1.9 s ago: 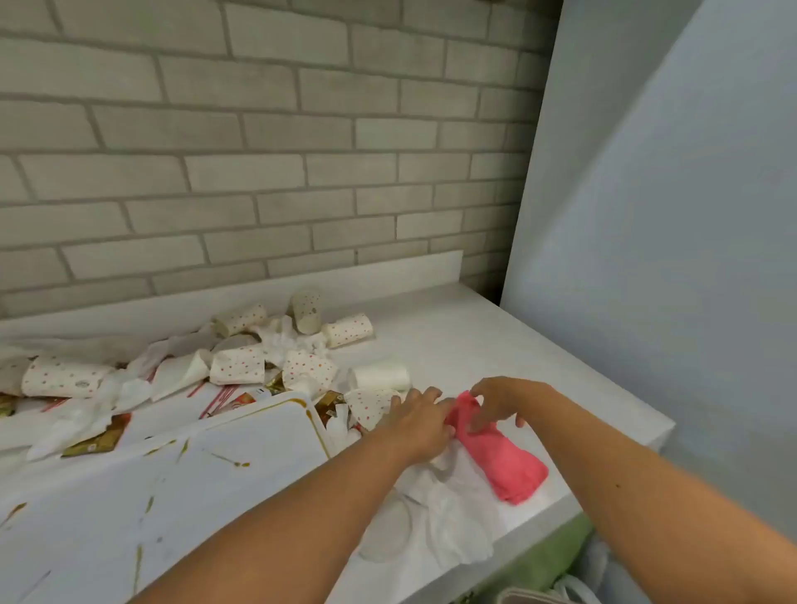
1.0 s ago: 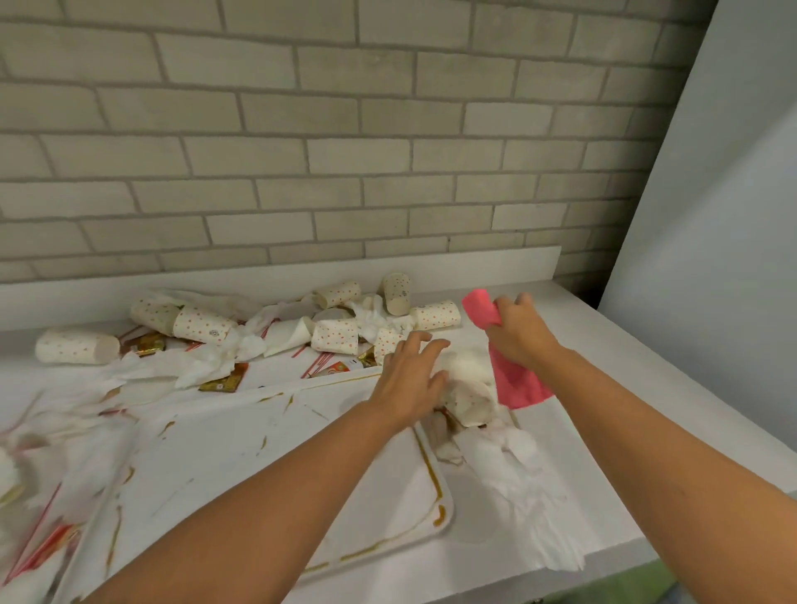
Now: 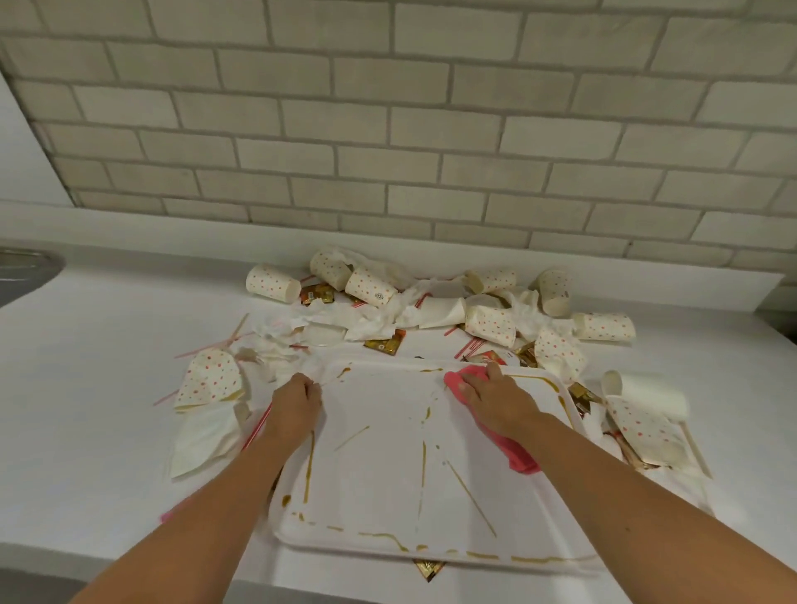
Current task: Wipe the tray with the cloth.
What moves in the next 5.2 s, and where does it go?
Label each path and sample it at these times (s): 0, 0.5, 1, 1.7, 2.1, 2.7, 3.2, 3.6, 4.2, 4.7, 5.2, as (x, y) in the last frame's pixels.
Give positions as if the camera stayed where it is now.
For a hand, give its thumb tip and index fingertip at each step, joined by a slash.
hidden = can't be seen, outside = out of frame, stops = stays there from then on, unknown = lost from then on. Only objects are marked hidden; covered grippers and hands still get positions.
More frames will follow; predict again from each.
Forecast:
pink cloth: (491, 421) (462, 411) (463, 415) (445, 410) (416, 404) (375, 375) (391, 387) (377, 409) (372, 402) (384, 400) (415, 406)
white plastic tray: (430, 458) (432, 451) (432, 451) (432, 446) (434, 447) (443, 447) (445, 447) (444, 447) (441, 442) stops
left hand: (311, 382)/(313, 393) (312, 379)/(318, 387) (315, 379)/(323, 379) (315, 380)/(324, 386) (311, 378)/(324, 381) (314, 377)/(328, 382) (310, 381)/(321, 390) (311, 384)/(323, 395) (308, 379)/(320, 399) (309, 380)/(322, 392) (310, 378)/(315, 398)
right hand: (457, 383)/(461, 371) (421, 388)/(413, 375) (423, 376)/(428, 370) (418, 377)/(419, 366) (382, 376)/(378, 361) (323, 370)/(323, 372) (354, 368)/(345, 361) (335, 423)/(324, 420) (324, 412)/(311, 416) (355, 395)/(339, 398) (378, 422)/(363, 413)

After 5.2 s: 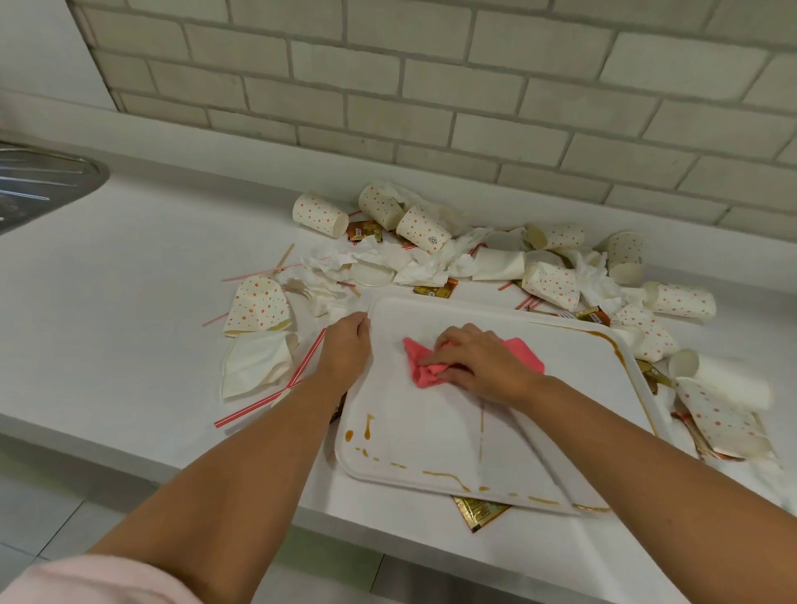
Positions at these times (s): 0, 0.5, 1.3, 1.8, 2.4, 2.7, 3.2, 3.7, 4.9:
pink cloth: (471, 360) (415, 387) (406, 446) (397, 436) (445, 432) (490, 446) (492, 452) (514, 357) (448, 348)
left hand: (360, 318)/(365, 339) (358, 318)/(366, 336) (360, 321)/(364, 339) (361, 321)/(365, 338) (360, 322)/(365, 342) (362, 322)/(363, 343) (357, 327)/(363, 344) (352, 331)/(366, 334) (480, 320)/(472, 330)
right hand: (431, 371)/(414, 359) (355, 405)/(349, 396) (366, 463)/(351, 466) (373, 429)/(353, 424) (424, 425)/(403, 426) (481, 449)/(458, 451) (484, 444)/(460, 451) (495, 305)/(489, 297) (649, 386)/(633, 374)

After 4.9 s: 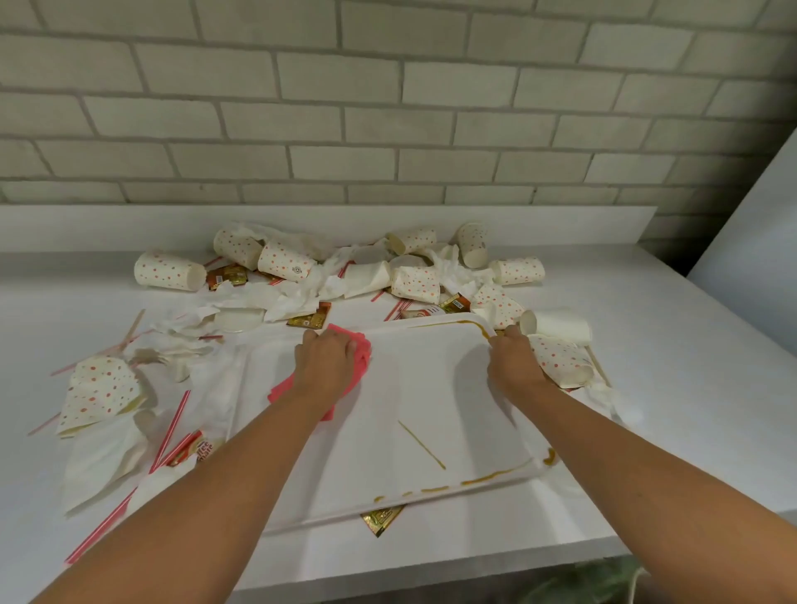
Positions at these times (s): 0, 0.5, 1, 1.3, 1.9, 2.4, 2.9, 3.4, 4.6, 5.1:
pink cloth: (326, 371) (330, 374) (373, 355) (398, 349) (438, 341) (449, 351) (445, 367) (447, 365) (448, 385) (450, 376)
white plastic tray: (380, 415) (384, 414) (369, 409) (367, 406) (367, 406) (365, 407) (361, 418) (359, 417) (360, 402) (355, 397)
left hand: (347, 336)/(346, 347) (354, 337)/(343, 334) (400, 326)/(390, 327) (428, 321)/(428, 322) (473, 319)/(473, 320) (477, 337)/(490, 338) (479, 362)/(490, 361) (487, 354)/(496, 355) (481, 378)/(501, 371) (490, 371)/(499, 372)
right hand: (503, 351)/(492, 344) (514, 353)/(502, 358) (513, 355)/(499, 356) (512, 357)/(497, 354) (513, 357)/(497, 353) (511, 354)/(498, 358) (501, 352)/(494, 362) (504, 355)/(492, 365) (525, 391)/(521, 396) (527, 385)/(513, 393)

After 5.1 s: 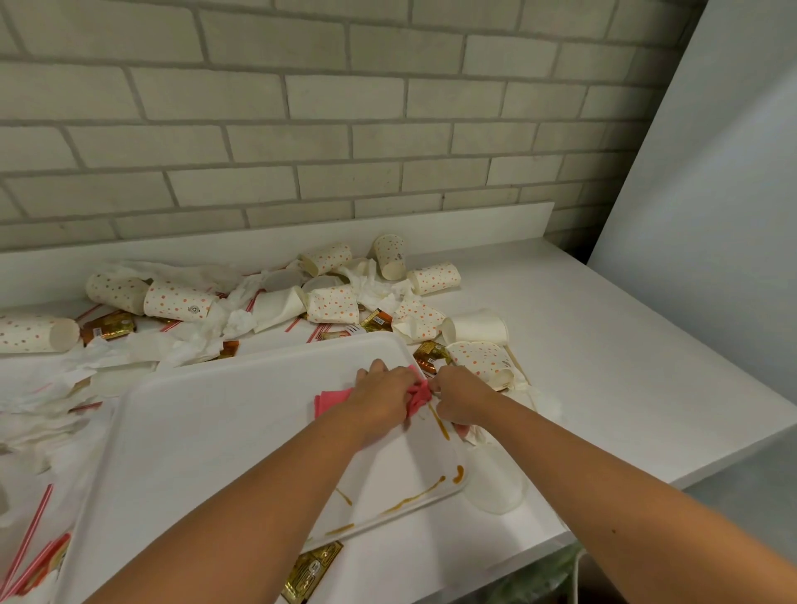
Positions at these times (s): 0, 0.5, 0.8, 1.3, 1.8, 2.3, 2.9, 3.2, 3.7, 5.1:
pink cloth: (374, 402) (350, 397) (377, 419) (380, 419) (370, 437) (395, 453) (392, 453) (401, 466) (389, 461) (399, 437)
white plastic tray: (268, 448) (265, 447) (269, 453) (267, 449) (271, 446) (270, 453) (274, 456) (277, 457) (278, 466) (265, 431)
left hand: (412, 390)/(423, 389) (396, 381)/(398, 380) (417, 411)/(433, 408) (423, 407)/(434, 398) (413, 433)/(430, 427) (433, 454)/(461, 435) (439, 467)/(468, 457) (361, 434)/(396, 422) (154, 437)/(158, 418) (102, 381)/(109, 372)
right hand: (449, 399)/(438, 409) (445, 404)/(442, 411) (435, 404)/(438, 413) (432, 407)/(436, 412) (449, 400)/(446, 408) (447, 401)/(448, 404) (449, 405)/(445, 409) (450, 403)/(449, 409) (352, 465)/(347, 416) (359, 420)/(362, 427)

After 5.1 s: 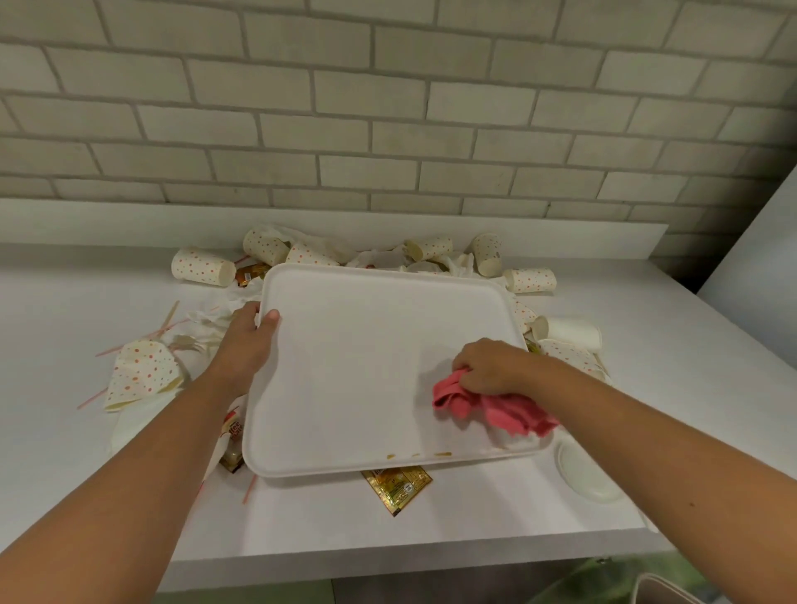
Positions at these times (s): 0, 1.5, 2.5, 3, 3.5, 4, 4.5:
pink cloth: (493, 402) (431, 454) (548, 456) (488, 465) (403, 476) (404, 375) (359, 320)
white plastic tray: (389, 367) (384, 360) (385, 354) (375, 352) (380, 361) (375, 348) (374, 288)
left hand: (275, 305)/(275, 301) (269, 295)/(280, 294) (275, 287)/(284, 285) (268, 282)/(277, 289) (261, 290)/(270, 291) (254, 271)/(271, 275) (238, 242)/(261, 243)
right hand: (460, 380)/(459, 388) (390, 430)/(404, 436) (526, 424)/(525, 428) (461, 435)/(457, 431) (379, 443)/(375, 436) (391, 331)/(388, 317) (344, 354)/(324, 307)

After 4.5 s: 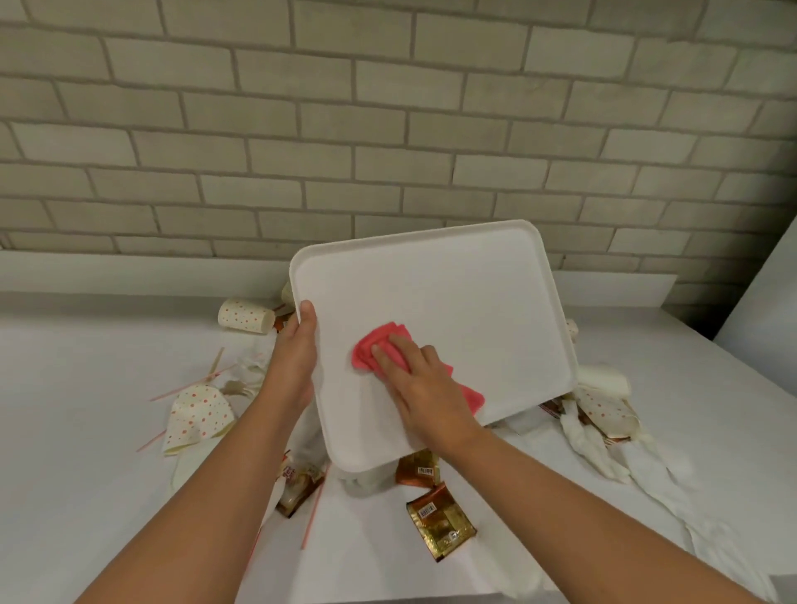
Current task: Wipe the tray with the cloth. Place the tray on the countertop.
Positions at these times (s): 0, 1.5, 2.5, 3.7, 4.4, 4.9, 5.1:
pink cloth: (408, 367) (527, 264) (582, 376) (387, 428) (589, 435) (772, 386) outside
white plastic tray: (432, 339) (474, 332) (478, 340) (397, 277) (486, 283) (652, 272) (689, 289)
left hand: (307, 297)/(321, 297) (372, 267)/(387, 269) (382, 277)/(401, 284) (314, 263)/(329, 265) (419, 282)/(423, 289) (561, 264)/(570, 269) (599, 285)/(606, 293)
right hand: (394, 401)/(377, 356) (522, 263)/(503, 238) (561, 348)/(575, 370) (365, 377)/(380, 410) (550, 344)/(550, 382) (752, 336)/(742, 342) (791, 351)/(782, 359)

